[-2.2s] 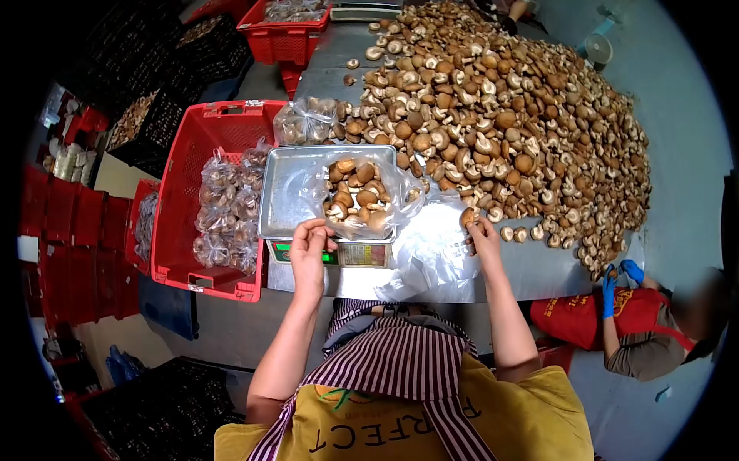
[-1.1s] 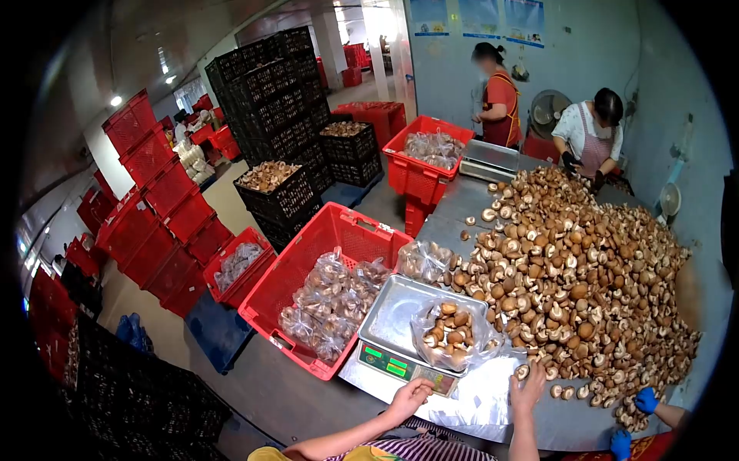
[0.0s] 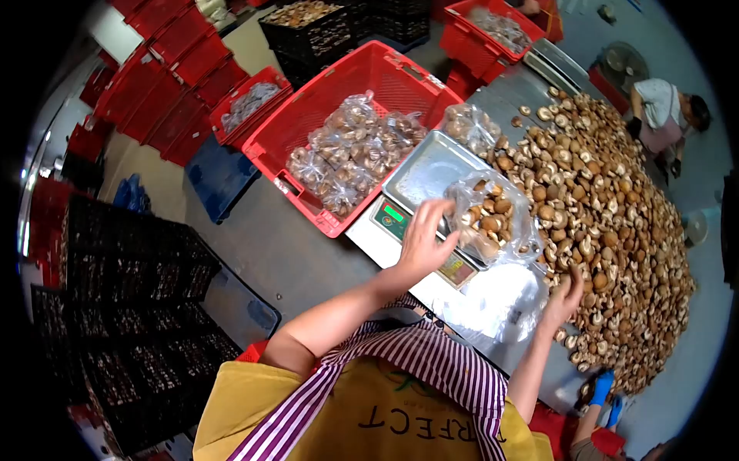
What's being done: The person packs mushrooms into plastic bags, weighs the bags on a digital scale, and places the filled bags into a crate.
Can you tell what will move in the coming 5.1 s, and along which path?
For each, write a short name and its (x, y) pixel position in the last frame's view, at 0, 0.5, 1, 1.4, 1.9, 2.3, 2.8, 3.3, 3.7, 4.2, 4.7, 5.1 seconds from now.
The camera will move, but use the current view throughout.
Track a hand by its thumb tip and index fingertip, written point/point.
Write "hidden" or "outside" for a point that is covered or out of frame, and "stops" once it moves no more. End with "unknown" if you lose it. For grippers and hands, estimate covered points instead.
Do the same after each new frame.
mushroom with white underside: hidden hidden hidden hidden hidden (494, 254) (487, 288) (487, 288) (487, 288) (518, 293) (494, 391) hidden
round brown mushroom: hidden hidden hidden hidden (508, 212) (507, 216) (506, 221) (532, 216) hidden hidden hidden hidden
left hand: (455, 233)/(451, 203) (448, 195)/(447, 188) (459, 198)/(457, 188) (460, 200)/(460, 191) (461, 201)/(461, 186) (462, 240)/(482, 252) (443, 246)/(452, 251) (455, 260)/(463, 266) (515, 256)/(518, 259) (497, 237)/(503, 233) (509, 331)/(511, 328) (497, 347)/(501, 351)
right hand: (567, 277)/(574, 267) (489, 214)/(493, 206) (529, 208)/(517, 206) (504, 208)/(513, 198) (519, 208)/(512, 212) (517, 235)/(514, 237) (505, 219)/(506, 214) (533, 215)/(534, 209) (493, 290)/(501, 289) (509, 296)/(513, 288) (504, 380)/(500, 382) (464, 412)/(463, 410)

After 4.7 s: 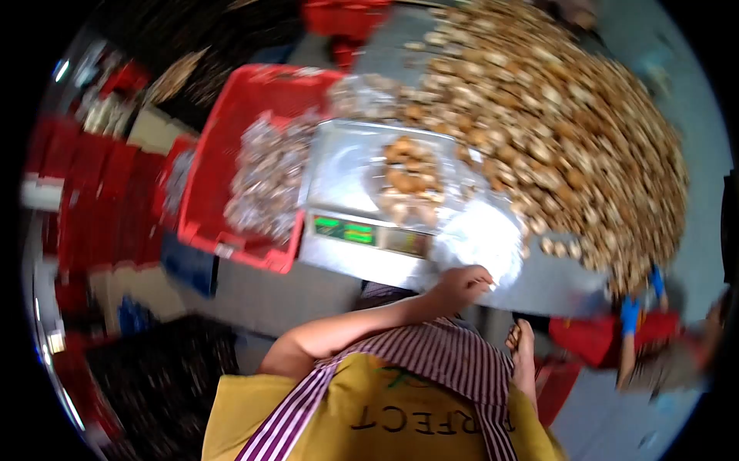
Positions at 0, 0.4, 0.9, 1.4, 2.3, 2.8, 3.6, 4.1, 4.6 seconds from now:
clear plastic bag of mushrooms: (412, 176) (412, 176) (412, 176) (412, 176) (405, 179) (406, 174) (395, 193) (398, 195) (400, 189)
left hand: (485, 288)/(487, 282) (484, 305)/(491, 306) (487, 307)/(490, 303) (467, 291)/(471, 287) (427, 279)/(429, 273) (397, 211)/(371, 179) (412, 162)/(417, 168) (381, 158)/(378, 156) (368, 149)/(367, 155)
right hand: (520, 320)/(517, 324) (500, 364)/(498, 361) (512, 405)/(509, 405) (543, 275)/(542, 271) (399, 153)/(406, 133) (500, 155)/(517, 146) (422, 142)/(405, 138) (414, 196)/(419, 196) (390, 228)/(392, 225)

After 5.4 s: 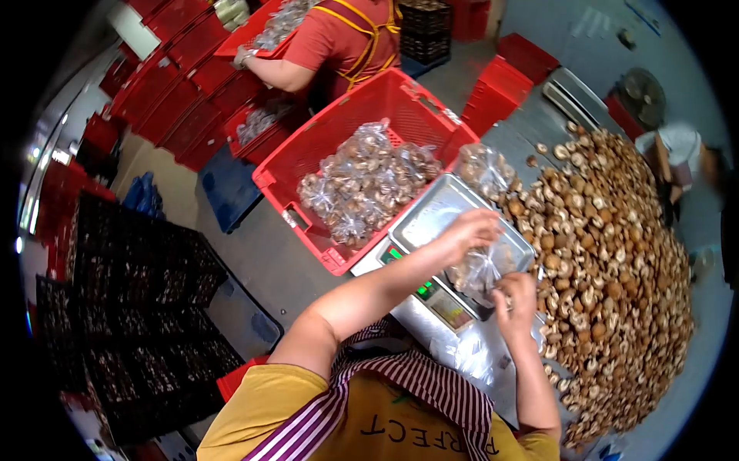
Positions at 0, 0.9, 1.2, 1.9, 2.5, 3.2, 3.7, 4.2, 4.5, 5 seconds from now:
clear plastic bag of mushrooms: (483, 269) (479, 222) (440, 157) (388, 129) stops
thin clear plastic bag: hidden hidden hidden hidden hidden (502, 335) (507, 342) (517, 354) (528, 349) (541, 362)
left hand: (493, 221)/(496, 214) (387, 151)/(390, 139) (386, 144)/(389, 133) (368, 152)/(373, 141) (348, 173)/(351, 152) (473, 350)/(485, 345) (461, 361)/(473, 354) (468, 355)/(476, 349) (519, 364)/(519, 360) (534, 389)/(532, 386)
right hand: (492, 295)/(502, 281) (493, 194)/(489, 191) (434, 108)/(430, 110) (441, 154)/(443, 150) (503, 327)/(504, 325) (483, 340)/(486, 344) (486, 339)/(488, 343) (545, 366)/(540, 365) (529, 368)/(526, 363) (541, 387)/(541, 385)

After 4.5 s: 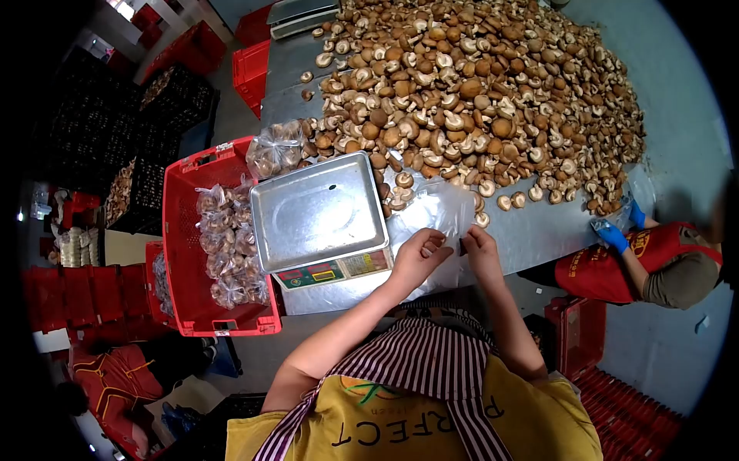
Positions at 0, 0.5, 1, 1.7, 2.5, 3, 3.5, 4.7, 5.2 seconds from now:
thin clear plastic bag: (439, 225) (469, 217) (535, 190) (524, 231) (530, 256) (522, 257) (506, 209) (496, 185) (504, 183)
left hand: (443, 246)/(441, 241) (493, 241)/(488, 241) (445, 229)/(440, 221) (469, 219)/(466, 219) (482, 239)/(482, 239) (491, 234)/(505, 234) (479, 172)/(486, 182) (470, 143)/(466, 152) (494, 182)/(491, 170)
right hand: (463, 234)/(455, 234) (498, 232)/(497, 229) (567, 215)/(563, 214) (580, 222)/(577, 228) (571, 251)/(566, 250) (559, 254)/(552, 245) (539, 188)/(532, 183) (504, 137)/(502, 147) (523, 172)/(518, 168)

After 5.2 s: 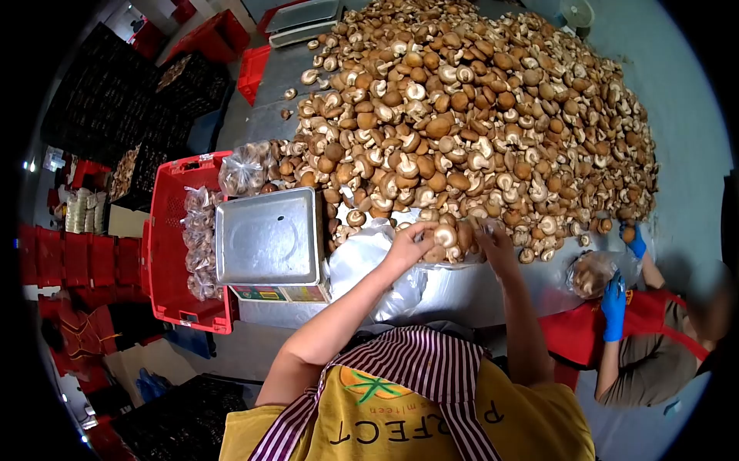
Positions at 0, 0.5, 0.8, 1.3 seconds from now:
thin clear plastic bag: (450, 242) (452, 262) (447, 264) (427, 267)
left hand: (436, 240)/(438, 225) (408, 260)/(420, 239) (394, 262)/(399, 246) (370, 232)/(377, 219)
right hand: (476, 233)/(474, 226) (515, 258)/(503, 248) (506, 260)/(496, 254) (493, 272)/(485, 262)

